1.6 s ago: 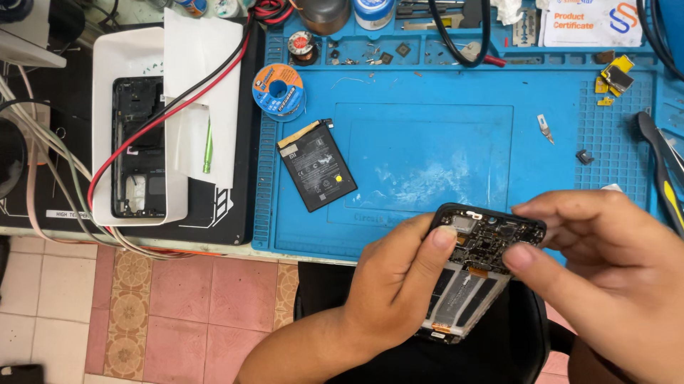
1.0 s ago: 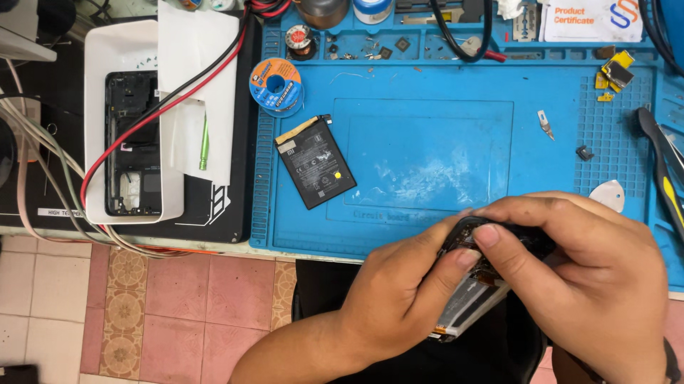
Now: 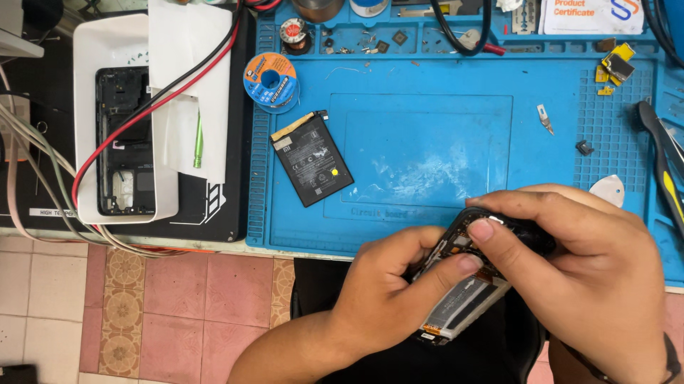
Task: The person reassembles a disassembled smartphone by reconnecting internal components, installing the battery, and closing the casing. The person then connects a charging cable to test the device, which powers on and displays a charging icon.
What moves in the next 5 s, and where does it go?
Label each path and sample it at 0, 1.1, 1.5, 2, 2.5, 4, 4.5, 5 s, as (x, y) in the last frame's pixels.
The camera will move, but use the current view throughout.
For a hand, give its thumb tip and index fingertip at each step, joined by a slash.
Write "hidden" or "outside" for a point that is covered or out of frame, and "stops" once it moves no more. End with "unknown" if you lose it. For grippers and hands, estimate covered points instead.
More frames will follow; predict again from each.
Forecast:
opened smartphone with exposed circuit board: (470, 272) (460, 263) (435, 256) (411, 247) (392, 261) (409, 281) (413, 292) (408, 297)
left hand: (470, 266)/(471, 247) (462, 247)/(457, 224) (431, 236)/(425, 214) (395, 238)/(384, 214) (385, 258)/(362, 233) (411, 275)/(365, 228) (405, 283)/(359, 235) (406, 291)/(363, 242)
right hand: (481, 234)/(483, 207) (494, 249)/(492, 200) (470, 272)/(490, 216) (425, 267)/(453, 215) (435, 259)/(457, 218) (443, 276)/(459, 254) (448, 299)/(454, 282) (450, 295)/(446, 260)

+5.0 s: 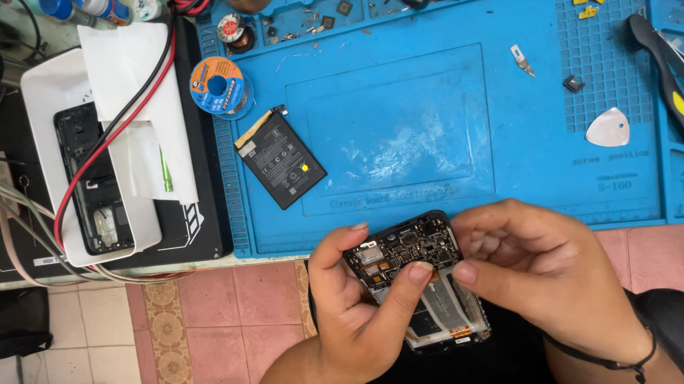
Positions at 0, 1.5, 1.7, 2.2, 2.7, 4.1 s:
opened smartphone with exposed circuit board: (422, 282) (430, 287) (428, 285) (429, 281) (429, 278) (441, 256)
left hand: (418, 276)/(366, 230) (439, 267)/(414, 217) (440, 263)/(413, 214) (441, 264)/(415, 213) (441, 262)/(417, 213) (437, 260)/(384, 186)
right hand: (469, 274)/(461, 238) (464, 247)/(451, 218) (466, 246)/(456, 215) (471, 262)/(460, 218) (470, 258)/(464, 220) (463, 254)/(474, 188)

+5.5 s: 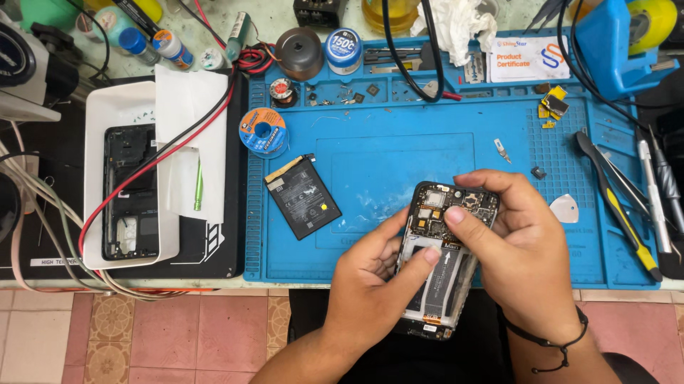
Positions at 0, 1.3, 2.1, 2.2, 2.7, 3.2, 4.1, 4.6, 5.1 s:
opened smartphone with exposed circuit board: (444, 256) (433, 219) (428, 218) (428, 218) (425, 217) (425, 219) (425, 220) (425, 220) (430, 222)
left hand: (433, 254)/(421, 201) (419, 240)/(395, 179) (414, 240)/(391, 179) (415, 239)/(392, 178) (412, 238)/(389, 178) (412, 240)/(390, 181) (414, 242)/(393, 181) (413, 242)/(391, 182) (414, 243)/(397, 184)
right hand: (453, 214)/(462, 181) (444, 206)/(457, 163) (439, 220)/(453, 171) (447, 210)/(453, 169) (458, 213)/(466, 175) (463, 211)/(467, 186) (468, 213)/(470, 190) (468, 215)/(471, 189) (472, 217)/(476, 190)

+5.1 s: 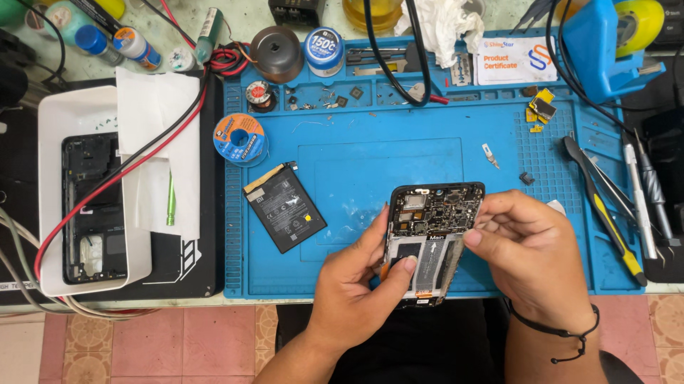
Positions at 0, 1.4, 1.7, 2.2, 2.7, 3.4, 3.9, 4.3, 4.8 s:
opened smartphone with exposed circuit board: (427, 243) (427, 247) (428, 248) (434, 251) (434, 252) (444, 256) stops
left hand: (411, 267)/(392, 204) (408, 271)/(394, 210) (409, 274)/(397, 214) (411, 273)/(398, 213) (410, 274)/(397, 216) (412, 277)/(403, 223) stops
right hand: (471, 237)/(475, 208) (474, 243)/(473, 219) (471, 243)/(469, 217) (483, 250)/(489, 228) (486, 251)/(487, 225) (496, 260)/(495, 228) (495, 259)/(502, 235) (489, 255)/(496, 235) (488, 257)/(494, 235)

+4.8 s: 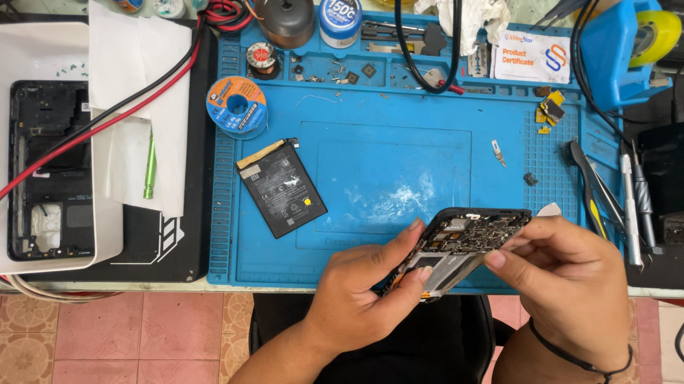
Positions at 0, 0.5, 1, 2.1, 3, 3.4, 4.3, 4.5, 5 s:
opened smartphone with exposed circuit board: (453, 254) (452, 252) (449, 251) (445, 247) (447, 246) (445, 246) (440, 243) (435, 241) (425, 238)
left hand: (423, 277)/(422, 222) (423, 277)/(421, 219) (420, 275)/(417, 216) (415, 269)/(408, 211) (415, 270)/(408, 208) (414, 271)/(408, 209) (412, 267)/(398, 197) (411, 263)/(395, 192) (405, 259)/(384, 187)
right hand: (494, 259)/(501, 238) (494, 257)/(505, 232) (489, 254)/(495, 237) (489, 252)/(502, 226) (493, 250)/(506, 233) (492, 251)/(504, 231) (489, 253)/(494, 216) (480, 248)/(485, 209) (448, 249)/(461, 195)

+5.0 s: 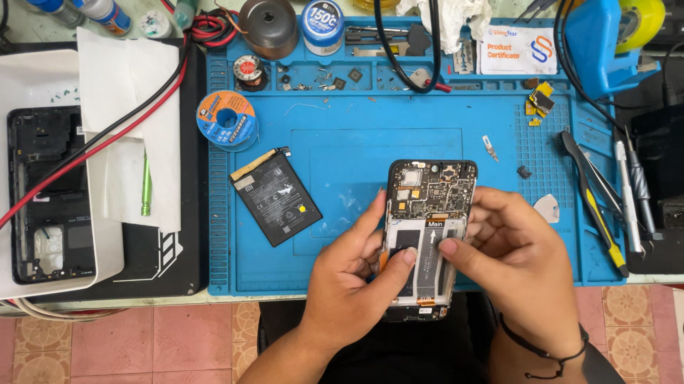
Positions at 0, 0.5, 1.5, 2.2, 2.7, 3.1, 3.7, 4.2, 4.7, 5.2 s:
opened smartphone with exposed circuit board: (425, 238) (419, 229) (428, 240) (414, 224) (445, 225) (427, 224) (434, 226) stops
black phone battery with yellow strip: (276, 197) (276, 197) (276, 197) (276, 197) (276, 197) (276, 197) (283, 209) (340, 225) (402, 279) (420, 287)
left hand: (407, 260)/(383, 191) (411, 255)/(381, 187) (414, 264)/(393, 198) (408, 244)/(372, 183) (388, 273)/(325, 209) (384, 263)/(322, 216) (319, 268)/(274, 259) (240, 256)/(219, 239) (344, 283)/(344, 266) (361, 291)/(371, 274)
right hand: (449, 247)/(459, 194) (444, 248)/(477, 186) (474, 236)/(472, 215) (430, 253)/(454, 188) (474, 214)/(453, 190) (427, 209)/(409, 189) (280, 235)/(287, 143) (337, 237)/(314, 175) (402, 295)/(367, 226) (426, 303)/(393, 229)

